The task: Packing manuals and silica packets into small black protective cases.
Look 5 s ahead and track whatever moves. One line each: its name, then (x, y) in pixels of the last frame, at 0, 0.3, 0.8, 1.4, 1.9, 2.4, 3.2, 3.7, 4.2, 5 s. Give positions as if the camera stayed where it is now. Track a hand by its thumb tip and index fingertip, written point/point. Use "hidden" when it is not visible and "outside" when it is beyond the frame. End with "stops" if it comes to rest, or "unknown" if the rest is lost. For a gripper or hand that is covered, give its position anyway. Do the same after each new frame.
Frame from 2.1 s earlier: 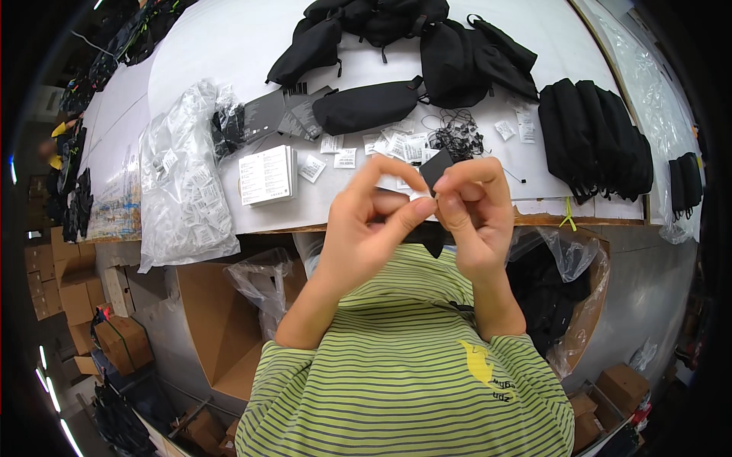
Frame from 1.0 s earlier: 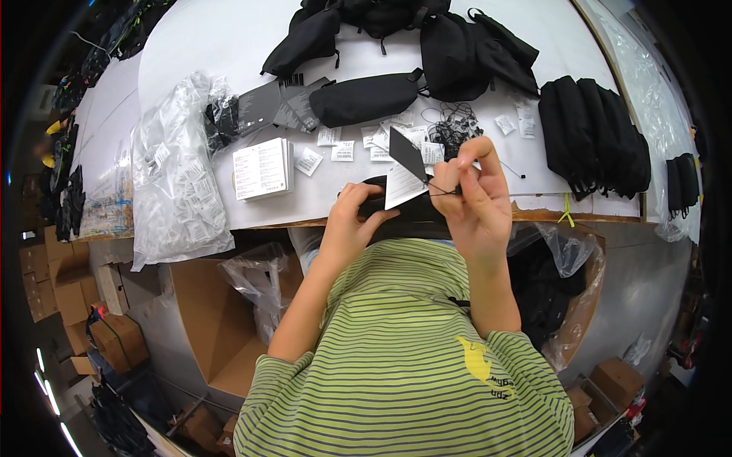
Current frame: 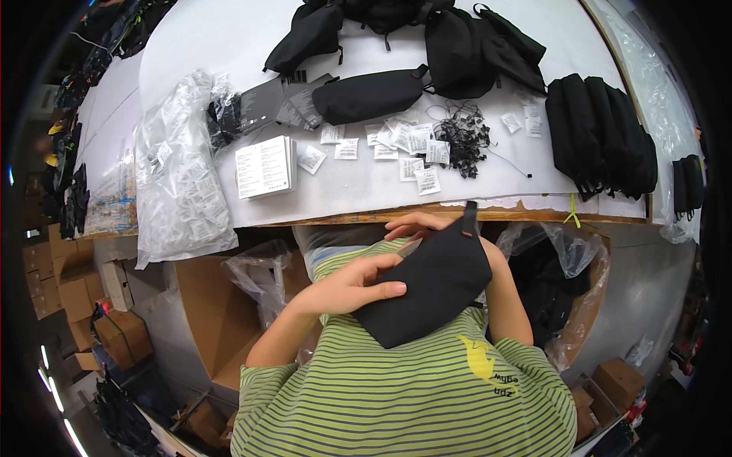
black zippered pouch: (426, 281) (420, 269) (383, 233) (393, 256) (397, 235) (401, 239) (408, 188) (357, 180) (410, 223) (367, 190)
black and white manual tag with string: (453, 184) (467, 204) (486, 233) (469, 148) (412, 181) (417, 187) (424, 196) hidden hidden hidden
left hand: (404, 292)/(410, 277) (405, 270)/(411, 259) (364, 240)/(358, 230) (381, 285)/(374, 273) (376, 259)/(374, 244) (394, 204)/(393, 194) (394, 190)/(387, 162) (343, 178)/(349, 163) (412, 211)/(411, 197) (359, 165)/(368, 154)
right hand: (419, 250)/(392, 227) (437, 251)/(422, 222) (479, 231)/(469, 197) (482, 149)/(468, 153) (430, 194)/(443, 205) (418, 254)/(427, 238) (437, 224)/(447, 215) (443, 189)/(442, 208) (444, 158)/(443, 148) (400, 254)/(408, 242)

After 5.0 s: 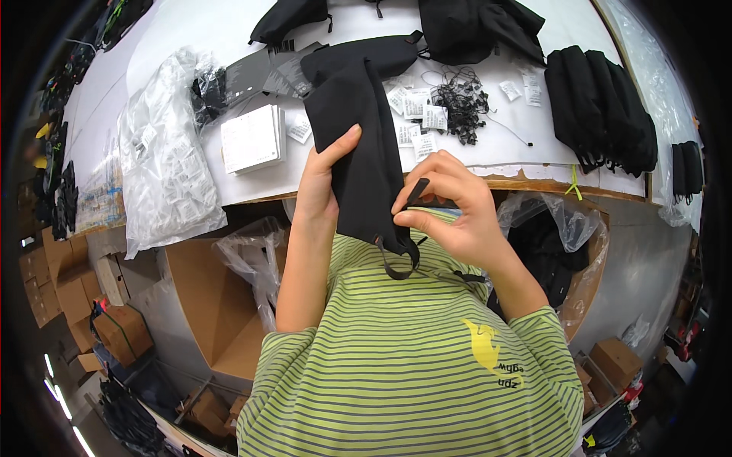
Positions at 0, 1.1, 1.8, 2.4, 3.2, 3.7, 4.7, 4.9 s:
black zippered pouch: (360, 154) (370, 166) (380, 166) (371, 163) (374, 158) (388, 173) (646, 137) (649, 139)
left hand: (350, 130)/(360, 119) (375, 182)/(379, 150) (376, 162)/(386, 147) (374, 164)/(376, 146) (335, 150)/(353, 139) (330, 171)/(320, 151) (219, 149)/(193, 145) (224, 148)/(204, 143)
right hand: (398, 221)/(406, 208) (398, 143)/(405, 134) (417, 169)/(416, 141) (412, 167)/(421, 157) (421, 198)/(392, 169) (448, 165)/(446, 137) (642, 132)/(652, 124) (634, 137)/(639, 116)

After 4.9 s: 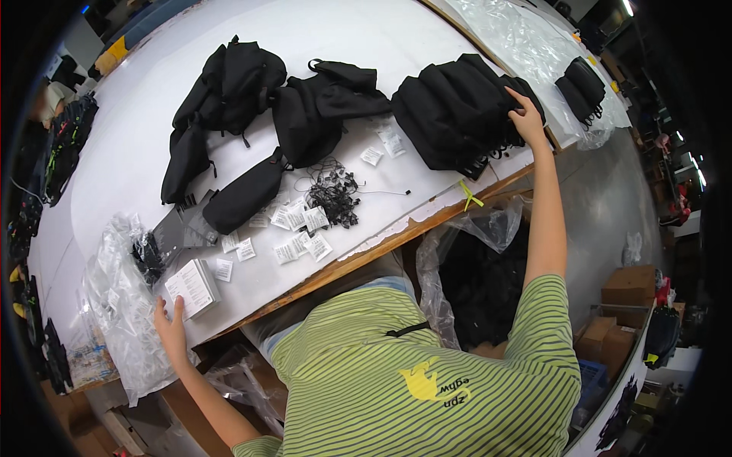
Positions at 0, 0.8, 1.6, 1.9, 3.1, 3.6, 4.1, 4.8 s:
black zippered pouch: (524, 101) (497, 104) stops
black zippered pouch: (244, 195) (244, 195) (244, 195) (244, 195) (244, 195) (244, 195) (252, 215) (252, 256)
black and white manual tag: hidden (185, 287) (217, 304) (242, 296) (306, 307) (315, 278) (345, 276) (312, 307)
black tag string: (388, 192) (388, 192) (377, 193) (378, 193) (296, 283) (312, 268) (336, 260) (288, 299)
left hand: (175, 299)/(159, 297) (178, 290)/(158, 294) (208, 300)/(190, 292) (269, 294)/(241, 278) (284, 288)/(292, 284) (285, 241)/(278, 232) (232, 240)/(236, 226) (283, 308)/(275, 303)
right hand: (509, 111)/(505, 88) (392, 184)/(393, 177) (389, 196)/(392, 192) (381, 191)/(386, 193) (307, 282)/(307, 275) (320, 272)/(322, 272) (347, 277)/(348, 277) (300, 298)/(300, 292)

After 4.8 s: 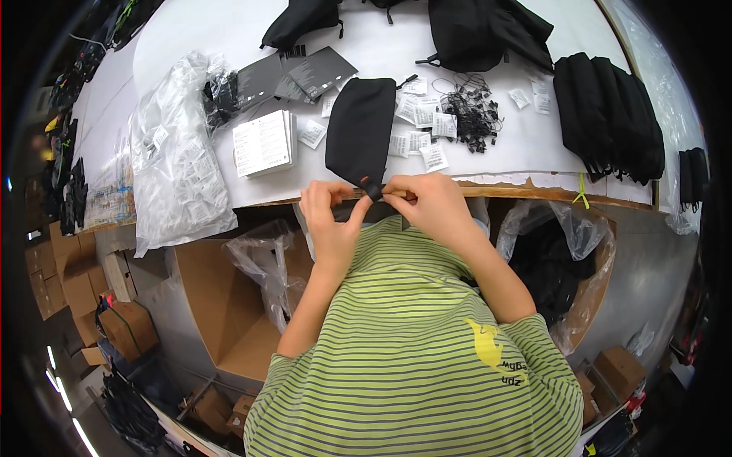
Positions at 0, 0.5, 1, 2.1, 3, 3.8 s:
black and white manual tag: (395, 213) (391, 204) (386, 194) (391, 180) (395, 179) (419, 223)
black tag string: (381, 194) (375, 193) (360, 204) (387, 192) (397, 191) (406, 213)
left hand: (367, 201)/(362, 192) (367, 201)/(362, 191) (339, 193)/(338, 190) (380, 196)/(379, 192) (389, 194)/(388, 192) (400, 217)/(398, 212)
right hand: (390, 199)/(393, 192) (386, 200)/(383, 190) (401, 191)/(402, 181) (396, 190)/(395, 191) (406, 189)/(406, 191) (423, 183)/(415, 192)

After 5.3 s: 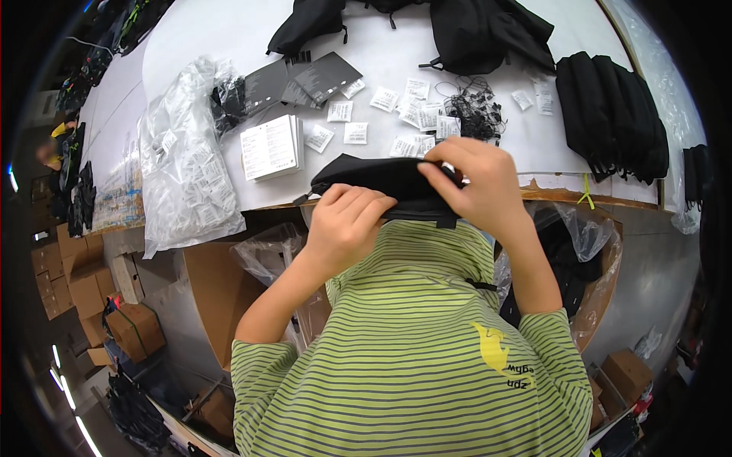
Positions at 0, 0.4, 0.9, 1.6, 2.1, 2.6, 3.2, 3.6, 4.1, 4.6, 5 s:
black zippered pouch: (387, 186) (387, 186) (375, 224) (420, 234) (415, 216) (410, 229) (398, 219) (404, 217) (417, 230) (415, 228) (410, 165)
black and white manual tag: hidden hidden (477, 212) (523, 140) (487, 135) hidden hidden hidden hidden hidden hidden
left hand: (373, 214)/(388, 203) (367, 206)/(364, 195) (357, 239)/(349, 230) (400, 260)/(392, 245) (392, 241)/(391, 223) (404, 228)/(406, 214) (599, 453)/outside (610, 437)/outside (403, 161)/(406, 133) (407, 156)/(408, 142) (368, 172)/(331, 122)
right hand: (426, 173)/(434, 167) (459, 213)/(450, 159) (482, 178)/(460, 185) (531, 128)/(518, 130) (497, 130)/(490, 144) (427, 247)/(436, 232) (438, 229)/(450, 219) (442, 229)/(452, 219) (448, 253)/(458, 239) (454, 252)/(461, 239) (446, 209)/(458, 196)

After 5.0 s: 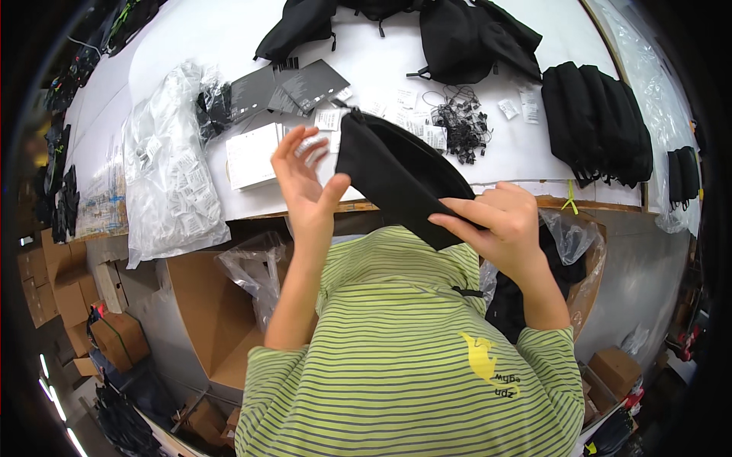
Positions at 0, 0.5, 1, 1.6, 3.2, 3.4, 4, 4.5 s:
black zippered pouch: (403, 177) (387, 191) (402, 208) (371, 175) (371, 182) (391, 168) (407, 192) (639, 185)
left hand: (360, 183)/(321, 131) (386, 194)/(381, 174) (402, 196)/(398, 176) (363, 159)/(365, 148) (320, 149)/(340, 144) (316, 169)/(312, 132) (355, 190)/(350, 171) (381, 282)/(394, 237)
right hand: (437, 220)/(449, 207) (445, 179)/(430, 168) (448, 162)/(457, 161) (418, 237)/(423, 229) (419, 220)/(384, 213) (438, 208)/(429, 164) (455, 196)/(454, 165) (636, 151)/(637, 139)

